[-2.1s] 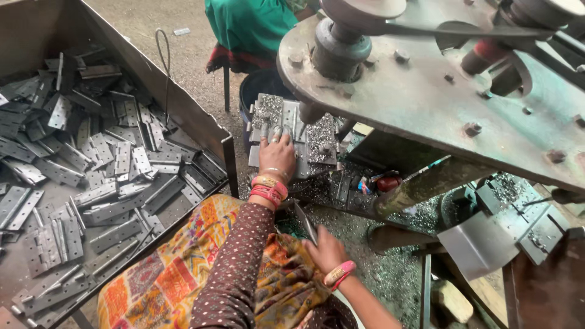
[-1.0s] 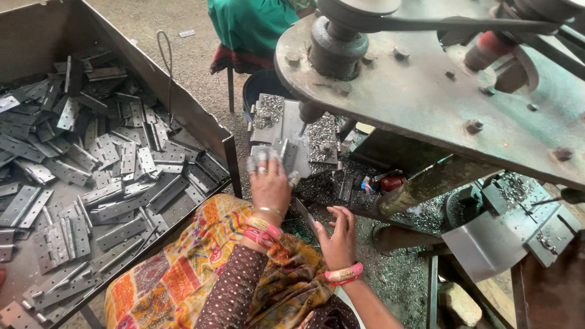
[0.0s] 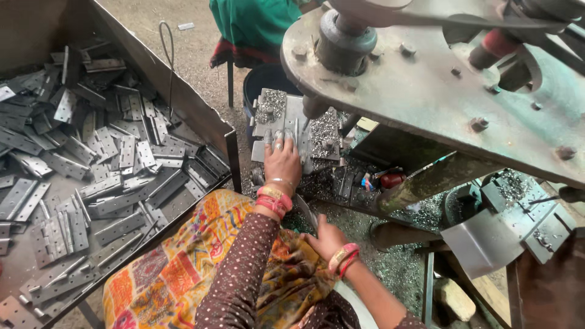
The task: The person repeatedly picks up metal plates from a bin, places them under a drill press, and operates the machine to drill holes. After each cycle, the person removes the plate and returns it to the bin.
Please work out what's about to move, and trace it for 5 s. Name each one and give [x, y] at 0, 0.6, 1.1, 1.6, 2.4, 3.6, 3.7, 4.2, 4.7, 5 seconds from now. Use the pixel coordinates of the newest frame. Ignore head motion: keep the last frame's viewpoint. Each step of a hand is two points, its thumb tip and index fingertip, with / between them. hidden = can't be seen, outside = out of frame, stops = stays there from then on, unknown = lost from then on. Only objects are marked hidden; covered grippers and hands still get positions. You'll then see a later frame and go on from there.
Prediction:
steel hinge plate: [295, 135] [297, 124] [297, 119] [299, 112] stops
steel hinge plate: [167, 188] [167, 188] [167, 188] [167, 188] [170, 183] [292, 153] [301, 157] [302, 145] [298, 144] [300, 138]
metal drill press lever: [310, 217] [310, 217] [308, 217] [312, 230] [315, 218] [311, 217] [312, 219] [308, 223] [309, 217] [307, 224]
left hand: [293, 160]/[292, 151] [295, 147]/[294, 139] [293, 154]/[293, 145] [290, 158]/[285, 146] [180, 197]/[158, 180] [294, 167]/[278, 147] [295, 188]/[291, 183] [297, 165]/[295, 158] stops
right hand: [306, 240]/[321, 231] [310, 241]/[323, 231] [307, 241]/[321, 231] [305, 243]/[320, 233] [315, 229]/[323, 214] [312, 231]/[320, 215] [311, 231]/[321, 216] [311, 242]/[318, 234] [308, 240]/[321, 230] [304, 242]/[314, 235]

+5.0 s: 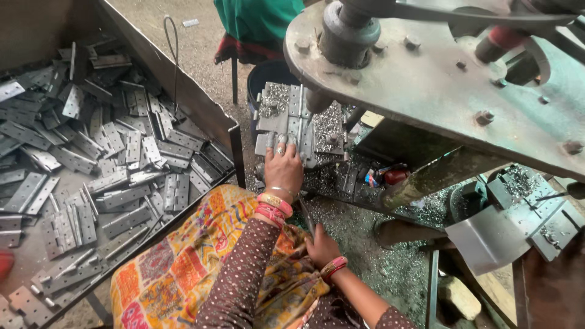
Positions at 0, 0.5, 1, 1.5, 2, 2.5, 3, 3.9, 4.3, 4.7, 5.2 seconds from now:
steel hinge plate: [300, 136] [298, 135] [300, 119] [302, 113] [302, 132] [323, 179] [289, 140] [301, 141] [301, 141] [300, 128] [296, 120]
metal drill press lever: [308, 222] [306, 229] [308, 222] [312, 216] [313, 209] [320, 217] [319, 213] [312, 222] [311, 222] stops
left hand: [296, 165]/[294, 161] [297, 158]/[297, 156] [297, 149]/[298, 149] [300, 140]/[299, 139] [301, 165]/[299, 161] [311, 184]/[305, 176] [295, 148]/[292, 143] [296, 158]/[294, 142] [301, 155]/[297, 138] [296, 156]/[293, 145] [294, 152]/[293, 145]
right hand: [305, 241]/[315, 233] [304, 242]/[315, 233] [308, 239]/[318, 230] [310, 239]/[322, 235] [320, 218]/[333, 203] [329, 212]/[348, 196] [327, 213]/[345, 198] [313, 238]/[323, 218] [307, 242]/[321, 233] [304, 241]/[314, 234] [305, 237]/[314, 231]

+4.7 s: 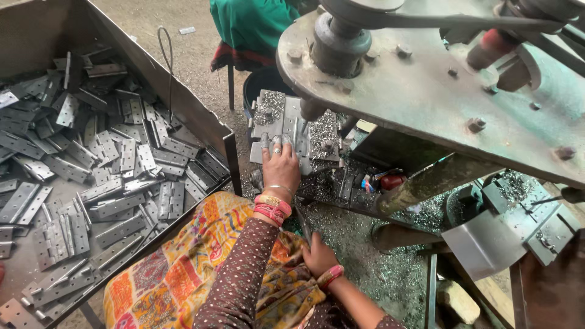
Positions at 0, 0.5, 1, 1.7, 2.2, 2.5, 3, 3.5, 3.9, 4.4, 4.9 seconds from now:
steel hinge plate: [295, 133] [292, 125] [291, 130] [288, 115] [295, 119] stops
steel hinge plate: [171, 200] [171, 200] [171, 200] [171, 200] [171, 200] [164, 198] [179, 199] [289, 164] [295, 160] [297, 151] [297, 138]
metal drill press lever: [304, 227] [304, 225] [301, 231] [305, 226] [310, 225] [316, 219] [313, 222] [309, 222] [310, 222] [309, 235] [308, 230]
left hand: [292, 162]/[290, 150] [290, 157]/[289, 150] [291, 158]/[290, 152] [290, 151]/[290, 146] [287, 159]/[284, 148] [181, 200]/[156, 197] [186, 202]/[167, 192] [283, 188]/[288, 160] [294, 185]/[291, 174] [292, 172]/[291, 160] [295, 158]/[293, 146]
right hand: [301, 247]/[312, 240] [302, 242]/[312, 236] [301, 245]/[312, 237] [298, 243]/[311, 233] [304, 244]/[315, 236] [310, 239]/[327, 234] [306, 238]/[322, 231] [301, 238]/[319, 232] [302, 241]/[321, 234] [305, 250]/[317, 238] [306, 242]/[317, 237]

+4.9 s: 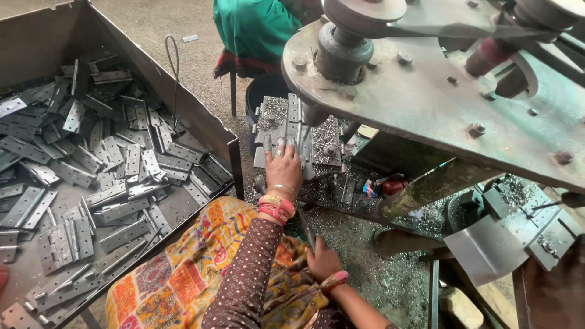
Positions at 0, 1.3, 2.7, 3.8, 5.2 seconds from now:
steel hinge plate: [298, 140] [297, 125] [296, 155] [295, 138] [299, 120]
metal drill press lever: [308, 232] [308, 229] [309, 222] [306, 232] [320, 220]
left hand: [296, 160]/[294, 148] [297, 148]/[295, 144] [297, 172]/[291, 156] [294, 164]/[292, 156] [220, 179]/[210, 167]
right hand: [306, 245]/[317, 239] [305, 246]/[319, 242] [314, 228]/[327, 215] [303, 253]/[314, 243] [318, 244]/[334, 236]

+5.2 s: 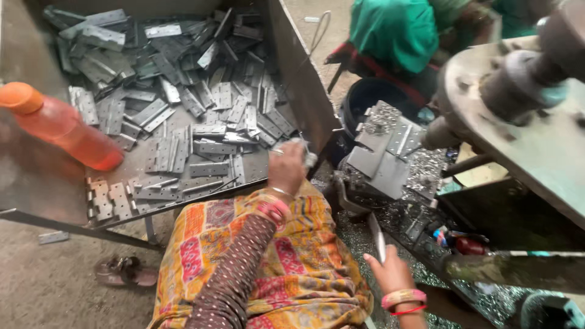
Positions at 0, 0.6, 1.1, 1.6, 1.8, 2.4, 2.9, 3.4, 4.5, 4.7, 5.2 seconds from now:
steel hinge plate: [250, 121] [246, 108] [235, 161] [372, 152] [395, 171] [399, 162] [400, 155] [401, 148] [402, 157] [401, 192] [389, 162]
metal drill press lever: [378, 238] [383, 241] [379, 238] [375, 234] [375, 238] [360, 245] [363, 241] [366, 240] [374, 240] [381, 241] [379, 239]
left hand: [306, 160]/[302, 145] [253, 119]/[245, 112] [248, 168]/[248, 162] [349, 157]/[354, 140] [379, 188]/[379, 171] [380, 184]/[381, 172] [385, 177]/[383, 169] [386, 170]/[384, 165] [381, 185]/[381, 177] [376, 204]/[381, 194] [393, 181]/[395, 172]
right hand: [367, 259]/[385, 259] [372, 260]/[392, 256] [366, 256]/[386, 255] [362, 252]/[382, 253] [362, 252]/[382, 253] [353, 260]/[364, 257] [356, 260]/[368, 262] [357, 262]/[373, 262] [372, 250]/[389, 243] [378, 246]/[395, 240] [379, 247]/[396, 239]

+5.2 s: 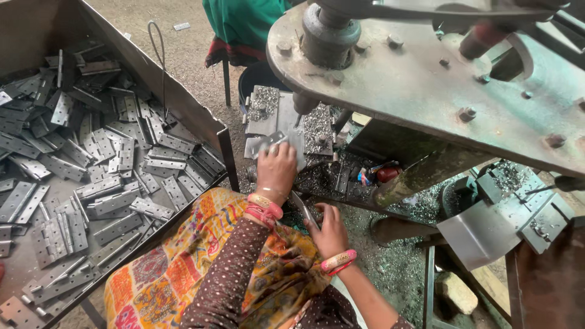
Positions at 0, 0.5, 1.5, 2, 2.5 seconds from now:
steel hinge plate: [272, 143] [288, 142] [286, 137] [289, 129] [285, 124]
metal drill press lever: [305, 213] [305, 215] [301, 224] stops
right hand: [307, 220]/[319, 206] [303, 224]/[316, 209] [297, 242]/[309, 229] stops

